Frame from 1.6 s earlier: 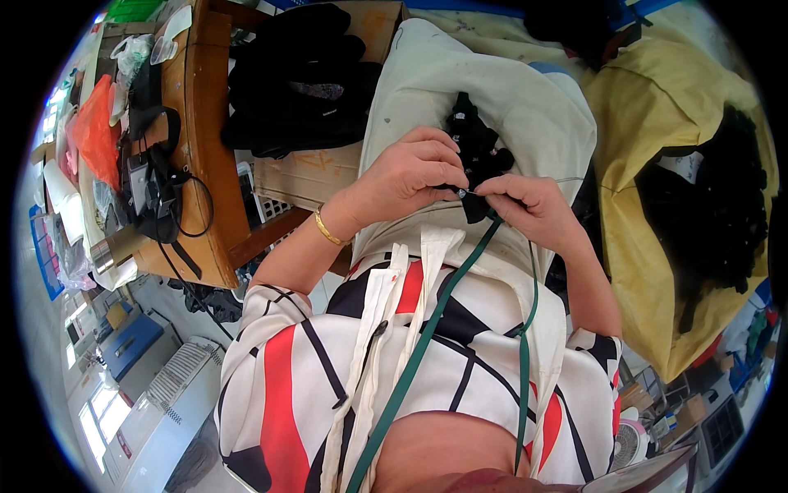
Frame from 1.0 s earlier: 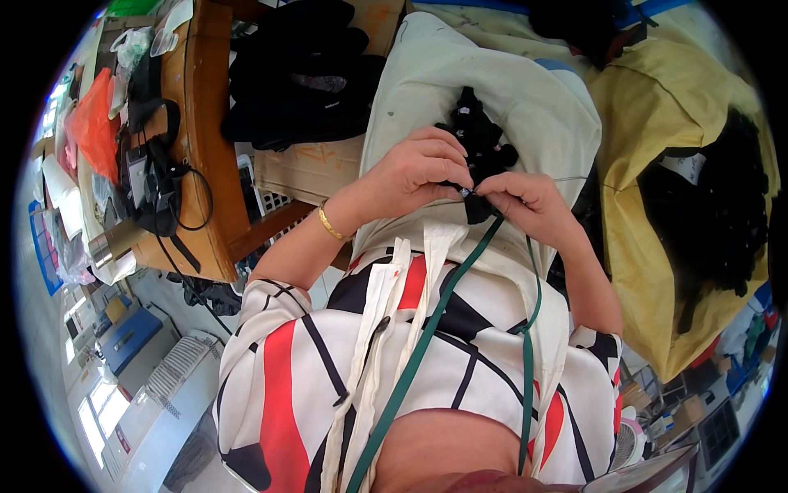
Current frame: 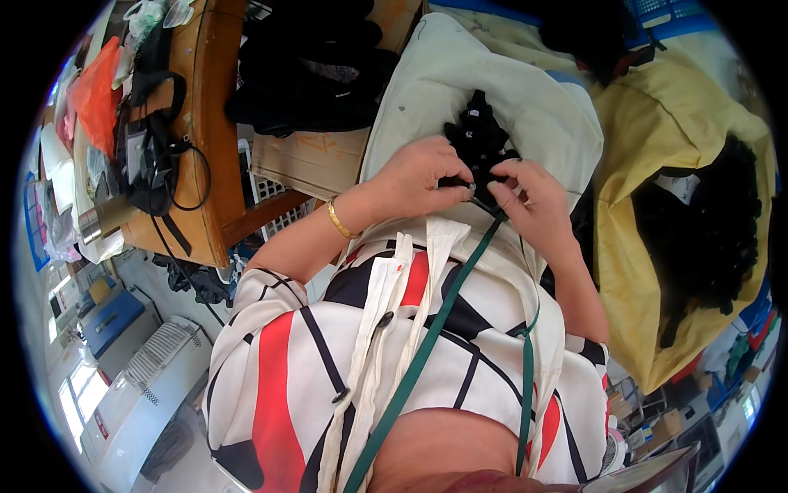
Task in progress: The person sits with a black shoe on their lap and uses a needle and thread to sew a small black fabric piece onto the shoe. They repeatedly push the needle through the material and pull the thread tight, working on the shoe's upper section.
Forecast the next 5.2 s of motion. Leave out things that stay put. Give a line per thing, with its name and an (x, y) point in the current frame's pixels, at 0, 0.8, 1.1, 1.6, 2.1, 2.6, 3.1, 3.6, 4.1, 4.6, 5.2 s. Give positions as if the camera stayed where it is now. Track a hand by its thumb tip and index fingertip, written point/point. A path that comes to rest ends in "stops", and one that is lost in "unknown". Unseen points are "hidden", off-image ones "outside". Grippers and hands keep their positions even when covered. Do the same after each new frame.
black cloth shoe: (315, 76) (315, 76) (315, 76) (317, 65) (370, 65) (466, 82) (412, 137) stops
small black fabric bow with a gem: (469, 187) (430, 114) (424, 134) (510, 158) (532, 154) (555, 156) (470, 116) (449, 152) stops
sewing needle with black thread: (495, 182) (708, 323) (666, 271) (517, 158) (535, 163) (570, 170) (487, 126) (461, 150) (454, 153) stops
left hand: (463, 197)/(467, 184) (419, 119)/(423, 109) (444, 143)/(447, 135) (375, 126)/(368, 93) (379, 39)/(381, 45) (480, 97)/(490, 115) (433, 125)/(456, 129) (443, 142)/(447, 141) stops
right hand: (494, 188)/(495, 178) (711, 331)/(704, 334) (673, 280)/(680, 276) (511, 167)/(510, 156) (538, 169)/(539, 154) (551, 174)/(572, 170) (485, 134)/(482, 130) (470, 166)/(467, 162) (464, 169)/(459, 164) (462, 165)/(459, 164) (460, 162)/(463, 158)

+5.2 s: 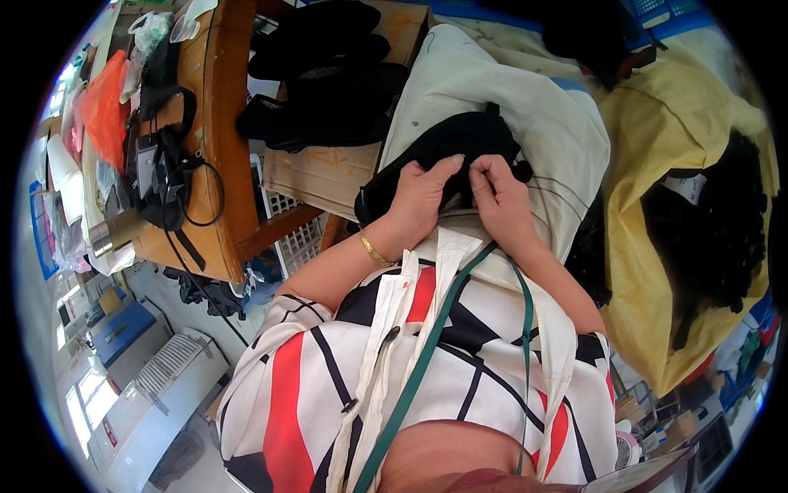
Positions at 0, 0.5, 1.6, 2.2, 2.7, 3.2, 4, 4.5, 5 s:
black cloth shoe: (428, 155) (428, 159) (513, 137) (501, 132) stops
small black fabric bow with a gem: (461, 170) (469, 176) (511, 159) (476, 157) (487, 166) (488, 167) (497, 179) (490, 178) (477, 169)
sewing needle with black thread: (469, 168) (470, 149) (730, 347) (720, 288) (500, 166) (498, 168) (511, 181) (522, 158) (517, 153)
left hand: (457, 159)/(461, 161) (464, 174)/(474, 167) (512, 168)/(515, 147) (492, 159)/(486, 156) (484, 154)/(489, 156) (484, 154)/(490, 158) (501, 181)/(499, 176) (498, 186)/(500, 179) (480, 179)/(482, 171)
right hand: (473, 176)/(476, 171) (478, 160)/(482, 151) (739, 355)/(738, 346) (725, 292)/(724, 289) (514, 183)/(510, 174) (511, 184)/(507, 173) (506, 186)/(506, 186) (529, 171)/(515, 148) (513, 167)/(511, 159)

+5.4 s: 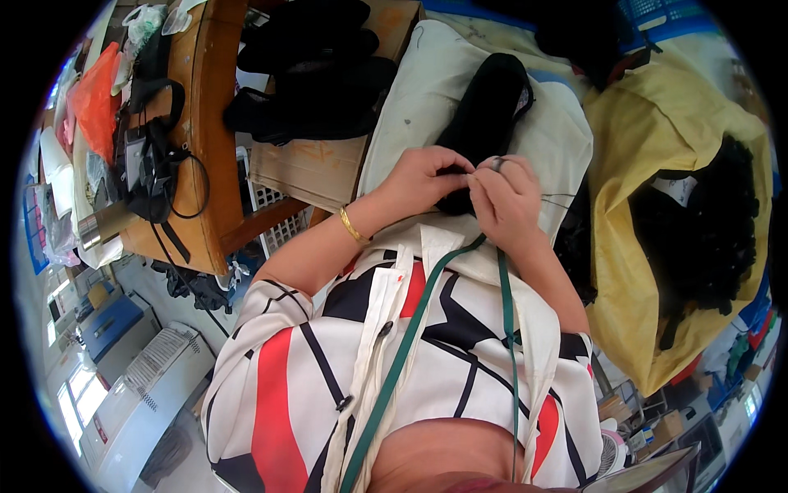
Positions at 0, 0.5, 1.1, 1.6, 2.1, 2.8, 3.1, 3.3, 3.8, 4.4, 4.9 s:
small black fabric bow with a gem: (463, 173) (459, 189) (455, 193) (463, 190) (464, 190) (462, 189) (458, 188) (454, 185) (460, 180) stops
sewing needle with black thread: (472, 175) (749, 258) (732, 249) (468, 180) (469, 181) (451, 168) (445, 163) (508, 117) (746, 167) (498, 127) (591, 83)
left hand: (466, 180)/(470, 167) (456, 191)/(464, 182) (450, 191)/(461, 185) (444, 195)/(458, 189) (444, 195)/(458, 187) (444, 197)/(460, 189) (443, 195)/(458, 186) (445, 189)/(458, 179) (457, 185)/(461, 177) (461, 185)/(469, 178) (463, 186)/(465, 180)
right hand: (475, 175)/(480, 170) (757, 255)/(752, 268) (739, 256)/(745, 248) (486, 194)/(481, 184) (485, 192)/(479, 182) (464, 172)/(464, 164) (455, 163)/(454, 157) (532, 100)/(526, 110) (733, 161)/(726, 155) (497, 155)/(500, 150) unknown

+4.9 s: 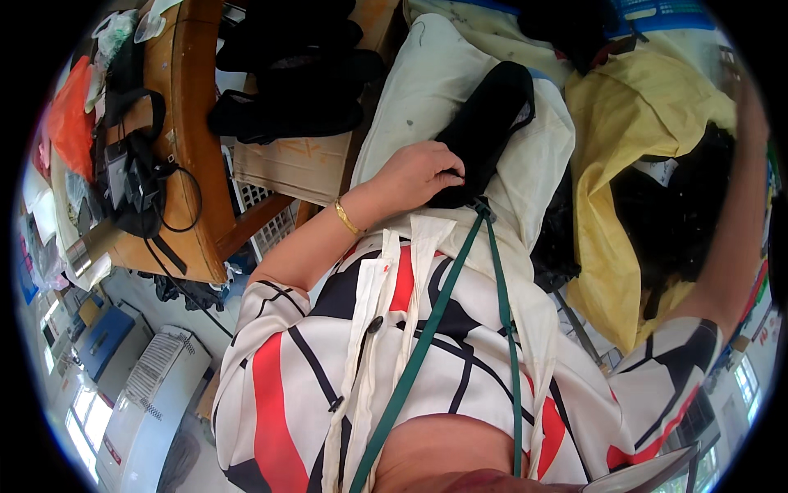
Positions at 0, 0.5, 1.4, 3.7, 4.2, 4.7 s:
sewing needle with black thread: (583, 87) (671, 63) (459, 181) hidden hidden (717, 101)
left hand: (456, 182)/(458, 176) (452, 181)/(451, 170) (443, 185)/(445, 174) (440, 185)/(446, 177) (440, 182)/(445, 177) (434, 198)/(408, 179)

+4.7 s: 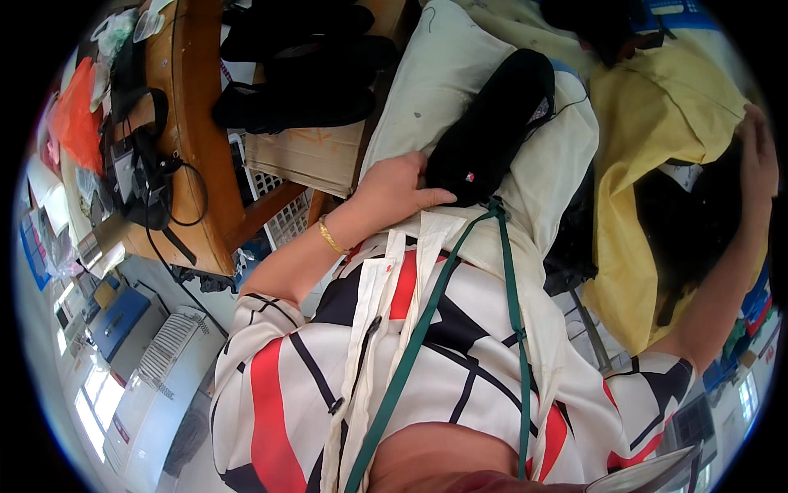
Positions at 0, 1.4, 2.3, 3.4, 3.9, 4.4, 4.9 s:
black cloth shoe: (490, 127) (416, 21) (457, 118) (455, 118) (454, 123) (452, 123) (450, 117)
small black fabric bow with a gem: (469, 177) outside (470, 88) (462, 84) (462, 84) (460, 80) (446, 72)
sewing needle with black thread: hidden (749, 245) (477, 82) (506, 68) (481, 121) (559, 181) (501, 100)
left hand: (447, 194)/(420, 174) outside (452, 96)/(449, 79) (460, 96)/(458, 65) (447, 91)/(455, 70) (477, 100)/(454, 68) (453, 70)/(441, 64)

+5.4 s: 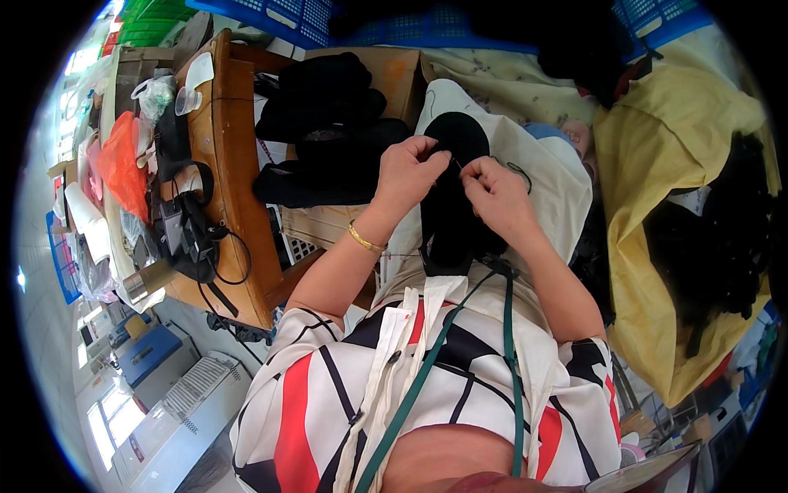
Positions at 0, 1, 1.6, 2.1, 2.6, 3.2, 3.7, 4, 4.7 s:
black cloth shoe: (452, 195) (453, 196) (449, 198) (451, 199) (452, 200) (453, 199) (457, 198) (455, 200) (457, 233)
small black fabric bow with a gem: (448, 157) (447, 162) (446, 163) (446, 161) (445, 163) (450, 155) (456, 166) (459, 160) (496, 202)
sewing needle with black thread: (458, 164) (456, 165) (460, 163) (447, 146) (706, 188) (686, 200) (507, 120) (459, 145) (505, 204)
left hand: (447, 154)/(440, 151) (447, 152)/(447, 155) (448, 150)/(446, 156) (451, 155)/(446, 157) (453, 154)/(445, 157) (456, 154)/(449, 144) (457, 177)/(457, 151) (454, 169)/(454, 145) (483, 203)/(504, 191)
right hand: (470, 183)/(468, 180) (467, 172)/(467, 169) (466, 166)/(470, 160) (461, 139)/(464, 138) (706, 190)/(705, 183) (698, 214)/(703, 203) (506, 129)/(512, 131) (490, 114)/(482, 126) (535, 202)/(524, 208)

